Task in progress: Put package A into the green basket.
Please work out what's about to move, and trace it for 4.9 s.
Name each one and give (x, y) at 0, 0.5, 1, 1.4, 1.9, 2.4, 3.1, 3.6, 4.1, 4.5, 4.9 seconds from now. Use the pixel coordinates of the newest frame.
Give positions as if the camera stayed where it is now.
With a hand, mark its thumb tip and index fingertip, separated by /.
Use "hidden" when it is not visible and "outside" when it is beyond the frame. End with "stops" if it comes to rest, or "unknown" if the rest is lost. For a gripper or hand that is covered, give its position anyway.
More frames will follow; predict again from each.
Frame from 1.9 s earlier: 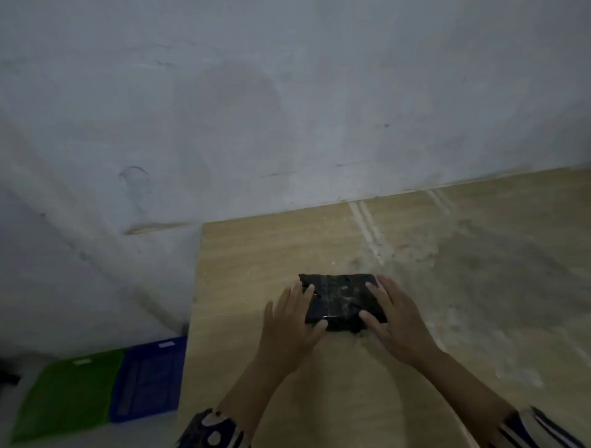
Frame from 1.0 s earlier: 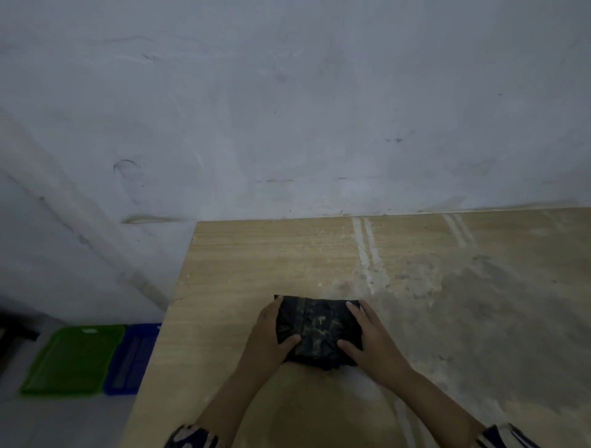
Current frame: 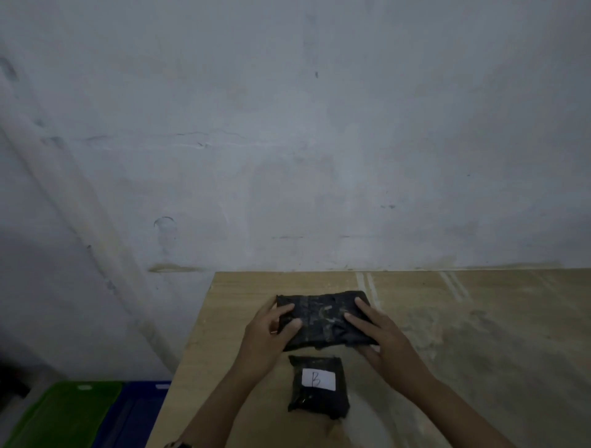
black package labeled A: (325, 321) (333, 258) (334, 248) (328, 258) (299, 303) (100, 443) outside outside outside outside (39, 385)
left hand: (301, 318)/(295, 299) (297, 248)/(294, 242) (292, 229)/(296, 225) (285, 237)/(276, 208) (221, 297)/(212, 265) outside/(41, 405) outside outside outside outside (2, 395)/(7, 379)
right hand: (349, 350)/(343, 313) (378, 242)/(377, 238) (377, 228)/(378, 222) (368, 244)/(380, 205) (346, 287)/(346, 255) (150, 416)/(159, 374) (43, 404)/(63, 371) outside outside outside/(13, 317) (57, 379)/(69, 365)

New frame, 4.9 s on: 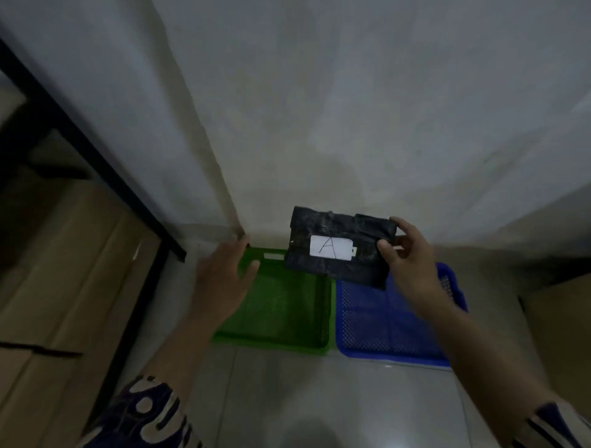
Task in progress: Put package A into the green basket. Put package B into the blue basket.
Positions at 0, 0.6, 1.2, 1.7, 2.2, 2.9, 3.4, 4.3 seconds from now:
black package labeled A: (339, 247) (273, 298) (257, 282) stops
left hand: (255, 259)/(246, 232) (238, 294)/(228, 274) (238, 293)/(227, 278) (241, 293)/(231, 275) (261, 307)/(251, 278) unknown
right hand: (381, 239)/(386, 215) (292, 289)/(297, 274) (267, 283)/(277, 272) (263, 289)/(273, 272) (287, 299)/(297, 275) unknown

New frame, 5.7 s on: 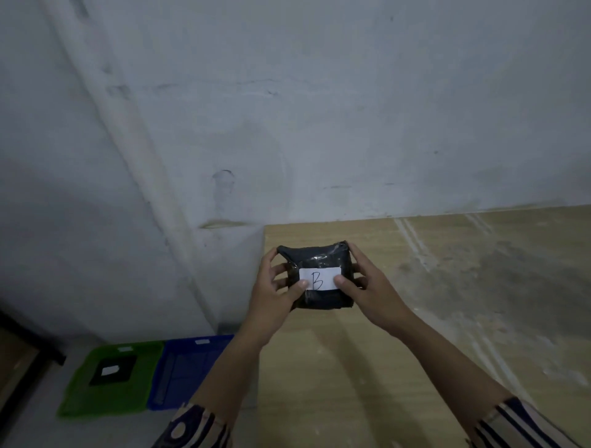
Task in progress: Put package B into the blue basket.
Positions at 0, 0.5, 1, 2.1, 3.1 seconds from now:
small black package labeled B: (317, 276) (221, 317) (158, 323) (186, 361) (185, 363)
left hand: (306, 279)/(282, 244) (196, 322)/(171, 287) (104, 323)/(97, 299) (164, 362)/(164, 354) (168, 363)/(166, 354)
right hand: (335, 274)/(342, 237) (227, 316)/(239, 275) (156, 323)/(169, 292) (185, 357)/(194, 343) (181, 361)/(193, 351)

